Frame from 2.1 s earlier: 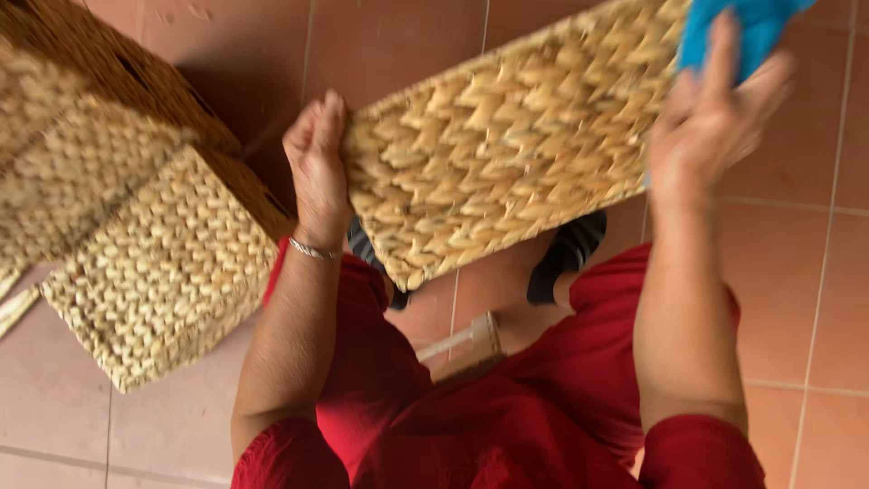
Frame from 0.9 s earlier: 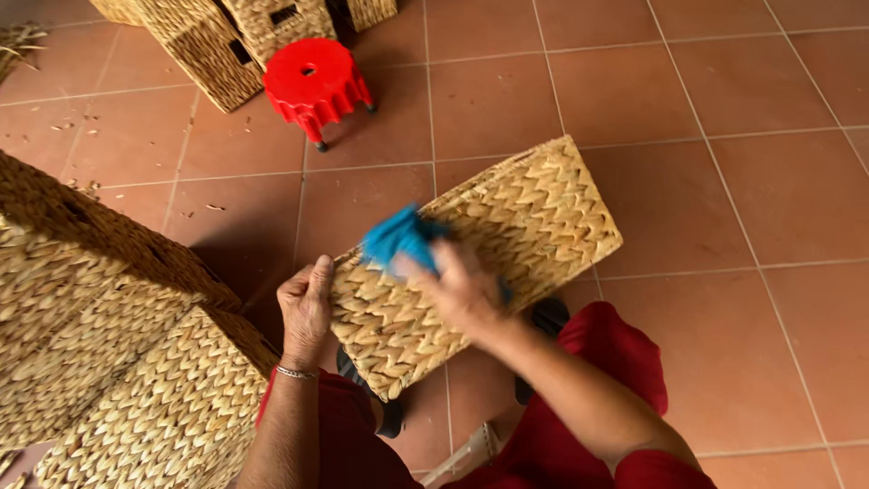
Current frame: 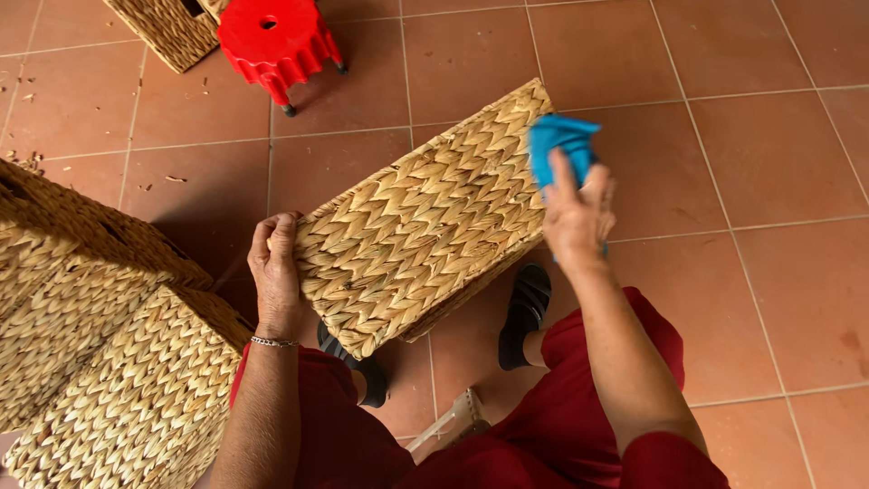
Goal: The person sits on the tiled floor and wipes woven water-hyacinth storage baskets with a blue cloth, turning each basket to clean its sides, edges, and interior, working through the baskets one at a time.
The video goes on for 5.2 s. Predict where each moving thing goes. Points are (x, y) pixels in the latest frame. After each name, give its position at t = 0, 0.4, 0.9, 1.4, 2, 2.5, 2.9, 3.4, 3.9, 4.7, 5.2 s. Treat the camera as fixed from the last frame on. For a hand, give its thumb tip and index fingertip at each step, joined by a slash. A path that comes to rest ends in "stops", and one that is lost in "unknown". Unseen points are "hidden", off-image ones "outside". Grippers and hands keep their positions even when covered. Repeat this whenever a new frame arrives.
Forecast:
woven water-hyacinth basket: (424, 224) (431, 223) (429, 226) (421, 230) (442, 196) (436, 220) (442, 214) (440, 218) (444, 217) (446, 220) (447, 227)
blue cloth: (563, 149) (392, 283) (539, 170) (547, 170) (593, 205) (576, 205) (394, 322) (560, 227) (442, 305) (469, 274) (534, 250)
left hand: (285, 220)/(296, 223) (269, 220)/(283, 220) (270, 221)/(282, 234) (271, 229)/(279, 238) (360, 257)/(347, 275) (403, 345)/(381, 337) (403, 350)/(391, 305) (410, 338)/(383, 290) (412, 347)/(370, 284) (411, 350)/(367, 286) (410, 347)/(404, 332)
right hand: (537, 190)/(537, 156) (411, 310)/(390, 296) (517, 214)/(520, 180) (543, 208)/(541, 180) (600, 187)/(612, 172) (571, 225)/(575, 199) (405, 350)/(385, 338) (547, 263)/(544, 235) (466, 320)/(455, 294) (477, 308)/(465, 286) (533, 272)/(534, 249)

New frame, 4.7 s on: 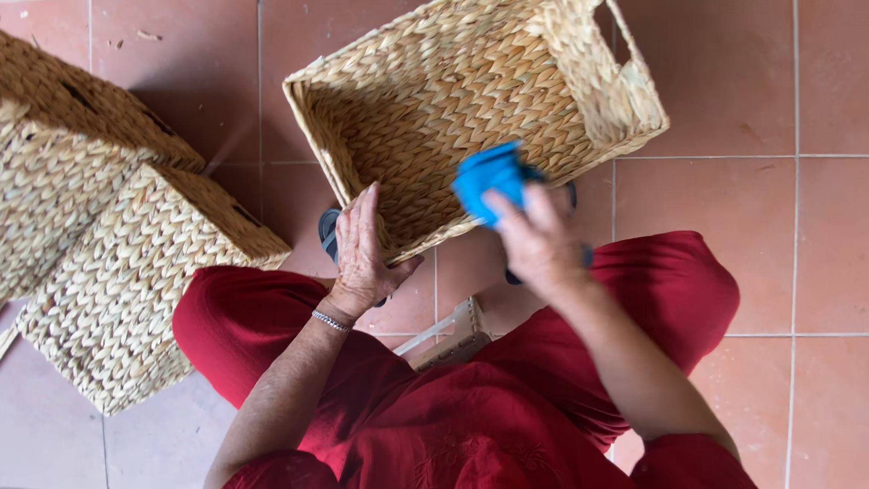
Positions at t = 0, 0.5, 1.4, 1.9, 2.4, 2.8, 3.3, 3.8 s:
blue cloth: (494, 183) (577, 161) (576, 159) (578, 158) stops
left hand: (417, 260)/(372, 186) (417, 258)/(411, 243) (427, 256)/(419, 250) (436, 250)/(432, 237) (442, 247)/(436, 238) (416, 257)/(414, 242) (413, 247)/(404, 240) (325, 72)/(326, 63)
right hand: (498, 224)/(487, 197) (570, 187)/(578, 159) (568, 185)/(576, 152) (570, 184)/(577, 151) (570, 182)/(577, 148) (572, 176)/(580, 143) stops

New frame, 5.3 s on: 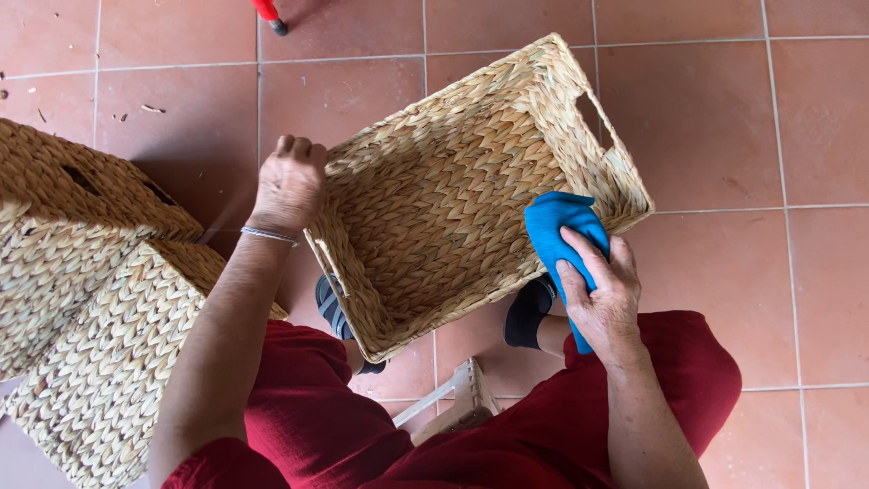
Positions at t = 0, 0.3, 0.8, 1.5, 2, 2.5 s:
blue cloth: (565, 238) (636, 241) (682, 237) (679, 216) (616, 207) (430, 304)
left hand: (314, 163)/(314, 156) (316, 165)/(311, 155) (307, 168)/(302, 159) (318, 159)/(314, 126) (363, 310)/(329, 272) (413, 337)/(329, 294)
right hand: (561, 262)/(568, 231) (654, 254)/(675, 224) (708, 242)/(727, 220) (698, 222)/(721, 198) (594, 227)/(615, 203) (457, 330)/(434, 318)

